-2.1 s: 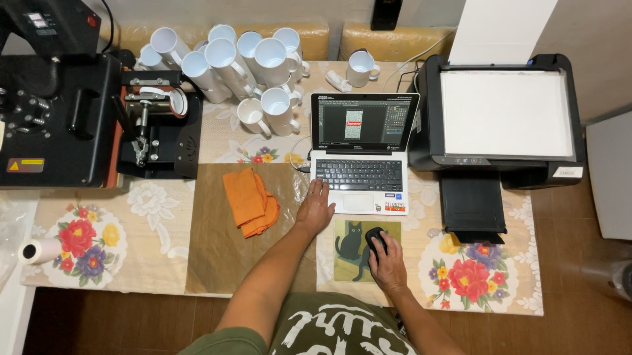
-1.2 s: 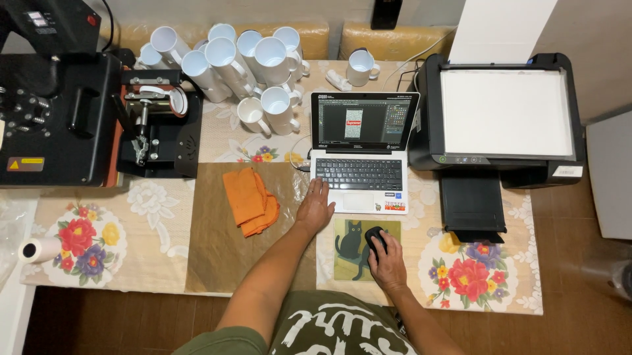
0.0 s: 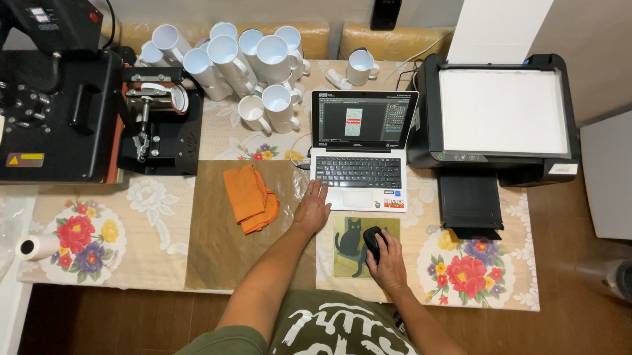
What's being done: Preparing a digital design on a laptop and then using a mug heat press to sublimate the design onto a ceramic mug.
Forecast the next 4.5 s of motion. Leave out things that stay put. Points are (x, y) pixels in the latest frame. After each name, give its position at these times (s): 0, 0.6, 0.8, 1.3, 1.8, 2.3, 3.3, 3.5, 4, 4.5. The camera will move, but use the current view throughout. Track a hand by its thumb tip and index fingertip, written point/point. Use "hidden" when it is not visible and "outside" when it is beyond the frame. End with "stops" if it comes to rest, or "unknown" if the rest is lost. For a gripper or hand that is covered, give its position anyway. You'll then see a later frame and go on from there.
orange cloth: (250, 198) (250, 198) (248, 189) (245, 203) (166, 146) (165, 145) (186, 98) (205, 122) (220, 204) (220, 193)
white ceramic mug: (172, 98) (172, 98) (172, 98) (172, 98) (172, 98) (172, 98) (176, 98) (199, 108) (196, 194) (204, 186)
brown and white wrap sheet: hidden hidden hidden hidden hidden hidden hidden hidden (199, 185) (184, 204)
black mug press lever: (145, 112) (145, 112) (145, 112) (145, 112) (145, 112) (116, 164) (156, 189) (168, 195) (133, 188) (133, 188)
left hand: (330, 202)/(325, 183) (304, 218)/(300, 199) (273, 216)/(260, 196) (240, 231)/(242, 212) (137, 111)/(112, 97) (105, 176)/(118, 190) (162, 218)/(172, 208) (178, 225)/(185, 214) (186, 191)/(184, 185) (162, 206)/(168, 208)
right hand: (368, 250)/(376, 233) (364, 249)/(378, 229) (339, 249)/(350, 227) (235, 201)/(246, 196) (169, 156)/(182, 117) (165, 160)/(168, 133) (205, 110)/(207, 97) (220, 133)/(227, 124) (224, 211)/(235, 199) (228, 205)/(234, 196)

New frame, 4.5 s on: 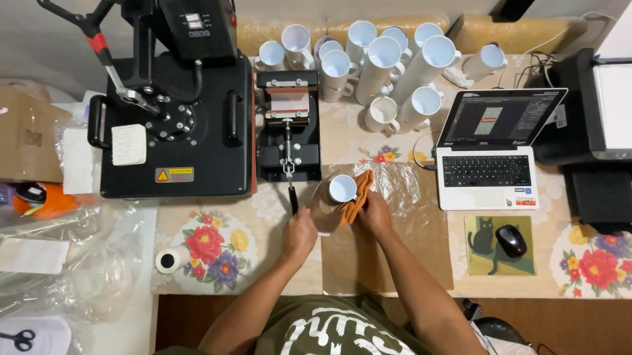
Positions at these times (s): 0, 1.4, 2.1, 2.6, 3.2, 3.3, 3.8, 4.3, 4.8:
orange cloth: (357, 196) (357, 191) (423, 202) stops
white ceramic mug: (342, 190) (341, 176) (340, 171) stops
white ceramic mug: (424, 104) (424, 104) (424, 104) (427, 109) (391, 145) (375, 164) (357, 194) (356, 204) (355, 198)
brown and white wrap sheet: (325, 209) (322, 238) (332, 220) (332, 227) (353, 194) (354, 190) (350, 209) (343, 219) (336, 203)
left hand: (307, 213)/(306, 214) (307, 239)/(304, 252) (317, 221)/(324, 222) (315, 226)/(324, 220) (335, 188)/(333, 180) (338, 181)/(341, 172) (330, 188)/(345, 174) (333, 192)/(353, 184) (324, 221)/(338, 184)
right hand: (355, 207)/(359, 197) (365, 200)/(362, 195) (430, 144)/(448, 127) (450, 111)/(443, 102) (417, 146)/(416, 134) (405, 170)/(400, 157) (385, 197)/(389, 193) (380, 205)/(386, 200) (376, 204)/(388, 198)

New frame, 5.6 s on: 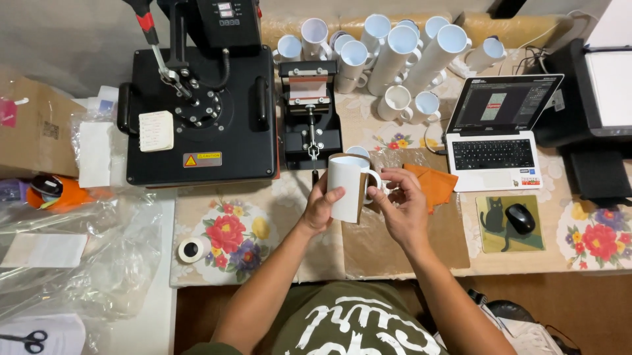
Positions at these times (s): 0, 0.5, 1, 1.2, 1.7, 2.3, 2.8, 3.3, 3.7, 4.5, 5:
white ceramic mug: (350, 185) (364, 186) (413, 191) (424, 191) (426, 190) (414, 184) (405, 181) (407, 183) (407, 184) (395, 176) (360, 172)
brown and white wrap sheet: (346, 192) (361, 191) (412, 197) (423, 197) (426, 198) (415, 193) (409, 189) (411, 196) (414, 200) (400, 193) (365, 185)
left hand: (347, 188)/(349, 170) (368, 188)/(365, 170) (418, 196)/(408, 174) (432, 199)/(419, 171) (436, 199)/(417, 171) (435, 204)/(422, 167) (424, 197)/(406, 147) (425, 212)/(404, 148) (441, 212)/(406, 151) (422, 199)/(395, 148) (383, 190)/(371, 156)
right hand: (370, 187)/(382, 175) (375, 201)/(398, 173) (434, 200)/(447, 176) (446, 202)/(457, 178) (447, 200)/(457, 187) (432, 183)/(439, 179) (424, 180)/(431, 176) (426, 185)/(435, 177) (434, 187)/(439, 177) (420, 184)/(429, 175) (374, 188)/(386, 176)

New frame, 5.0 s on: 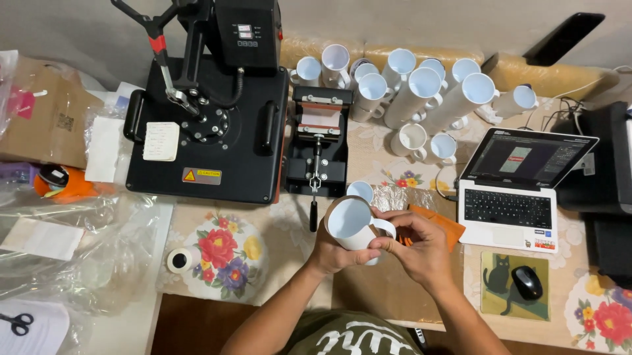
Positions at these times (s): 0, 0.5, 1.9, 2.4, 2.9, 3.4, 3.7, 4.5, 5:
white ceramic mug: (354, 225) (339, 211) (394, 262) (402, 269) (402, 273) (397, 268) (396, 261) (416, 256) (414, 254)
brown and white wrap sheet: (357, 240) (345, 229) (408, 288) (415, 294) (415, 297) (407, 289) (402, 280) (415, 269) (411, 262)
left hand: (374, 250)/(367, 212) (357, 246)/(350, 182) (423, 303)/(404, 226) (429, 305)/(409, 232) (428, 308)/(407, 231) (423, 301)/(408, 232) (416, 297)/(409, 222) (437, 282)/(442, 230) (413, 269)/(427, 230)
right hand: (366, 243)/(381, 230) (361, 224)/(373, 212) (420, 272)/(433, 259) (432, 284)/(445, 271) (432, 286)/(443, 272) (431, 279)/(438, 264) (427, 272)/(441, 263) (438, 255)/(454, 256) (436, 264)/(458, 261)

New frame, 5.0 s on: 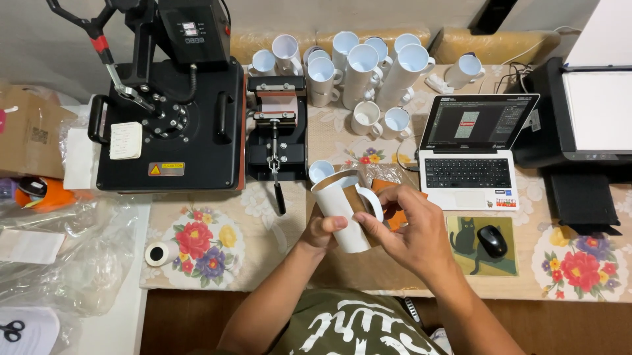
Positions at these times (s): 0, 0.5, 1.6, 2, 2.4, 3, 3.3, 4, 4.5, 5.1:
white ceramic mug: (345, 209) (345, 206) (341, 207) (334, 204) (331, 202) (309, 182) (322, 157) (336, 175) (329, 160) (326, 128)
brown and white wrap sheet: (343, 216) (338, 210) (340, 215) (335, 216) (333, 214) (313, 196) (323, 168) (335, 185) (328, 167) (324, 133)
left hand: (349, 224)/(359, 188) (344, 207)/(361, 180) (348, 226)/(354, 183) (346, 221)/(347, 183) (345, 223)/(343, 179) (330, 202)/(316, 163) (297, 158)/(270, 125) (241, 63)/(208, 43) (259, 127)/(243, 113) (293, 198)/(275, 182)
right hand: (361, 214)/(380, 208) (354, 217)/(377, 209) (352, 223)/(369, 211) (351, 220)/(364, 209) (352, 216)/(366, 204) (330, 199)/(343, 192) (333, 169)/(346, 165) (344, 185)/(357, 183) (337, 168)/(351, 162) (329, 131)/(338, 121)

